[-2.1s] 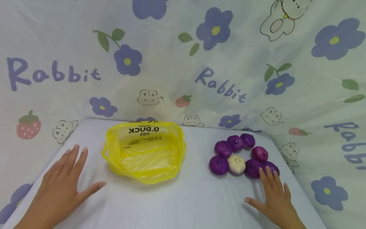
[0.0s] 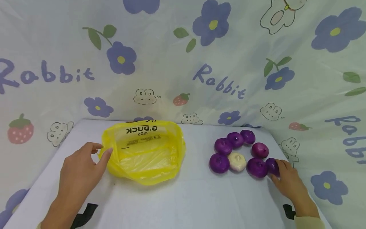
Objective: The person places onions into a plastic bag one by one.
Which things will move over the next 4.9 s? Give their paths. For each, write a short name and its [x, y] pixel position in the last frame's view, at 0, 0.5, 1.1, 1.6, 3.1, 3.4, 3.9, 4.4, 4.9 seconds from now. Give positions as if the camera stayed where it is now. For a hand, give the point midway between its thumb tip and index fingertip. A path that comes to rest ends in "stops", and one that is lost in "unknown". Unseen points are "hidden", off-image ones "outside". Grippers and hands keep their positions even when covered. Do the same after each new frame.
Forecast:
purple onion: [273, 167] [273, 167] [273, 167] [275, 167] [271, 170] [268, 169] [261, 169] [252, 167] [245, 164]
right hand: [270, 169] [271, 168] [270, 168] [273, 167] [268, 170] [265, 170] [256, 170] [247, 168] [240, 166]

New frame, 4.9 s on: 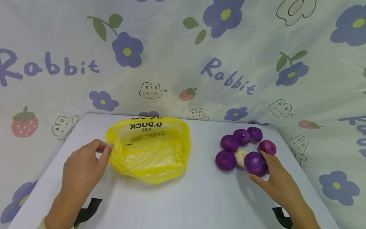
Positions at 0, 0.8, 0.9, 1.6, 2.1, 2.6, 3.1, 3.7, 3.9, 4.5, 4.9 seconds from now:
purple onion: [256, 163] [244, 166] [241, 166] [220, 167] [198, 172] [193, 169] [180, 163] [163, 152] [159, 148] [147, 144] [140, 144]
right hand: [249, 164] [236, 168] [234, 168] [212, 168] [192, 174] [185, 171] [174, 165] [156, 153] [151, 149] [141, 146] [134, 146]

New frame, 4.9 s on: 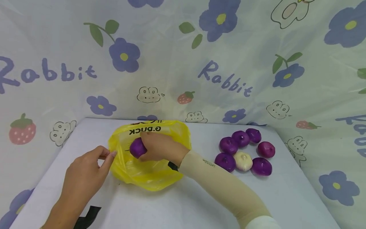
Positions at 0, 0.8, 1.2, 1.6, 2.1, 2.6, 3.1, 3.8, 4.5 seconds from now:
purple onion: [138, 148] [137, 139] [135, 138] [135, 138] [137, 139] stops
right hand: [133, 150] [131, 145] [130, 139] [130, 139] [135, 142] [138, 145] [137, 153] [165, 161] [201, 156]

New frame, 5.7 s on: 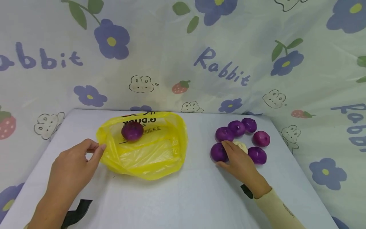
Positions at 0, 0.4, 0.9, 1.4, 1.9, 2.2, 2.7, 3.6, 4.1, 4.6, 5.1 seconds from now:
purple onion: [219, 153] [218, 153] [218, 152] [218, 149] [208, 148] [197, 149] [168, 147] [147, 134] [147, 127] [144, 126] [140, 127]
right hand: [215, 154] [214, 154] [214, 155] [214, 151] [204, 151] [193, 151] [164, 149] [143, 136] [142, 129] [141, 129] [136, 129]

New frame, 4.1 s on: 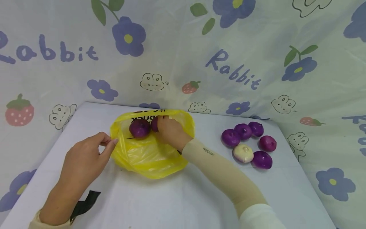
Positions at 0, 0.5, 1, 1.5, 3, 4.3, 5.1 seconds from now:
right hand: [151, 126] [150, 126] [145, 126] [145, 128] [170, 150] [244, 148] [259, 159]

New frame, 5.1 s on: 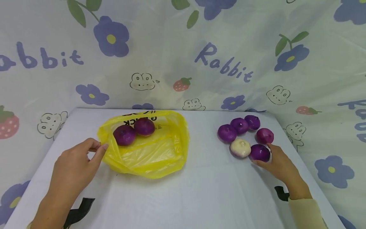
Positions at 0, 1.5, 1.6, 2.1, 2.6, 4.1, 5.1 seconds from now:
purple onion: [260, 153] [258, 154] [258, 154] [262, 149] [246, 146] [190, 143] [179, 144]
right hand: [257, 154] [257, 155] [257, 156] [261, 151] [244, 147] [191, 146] [179, 147]

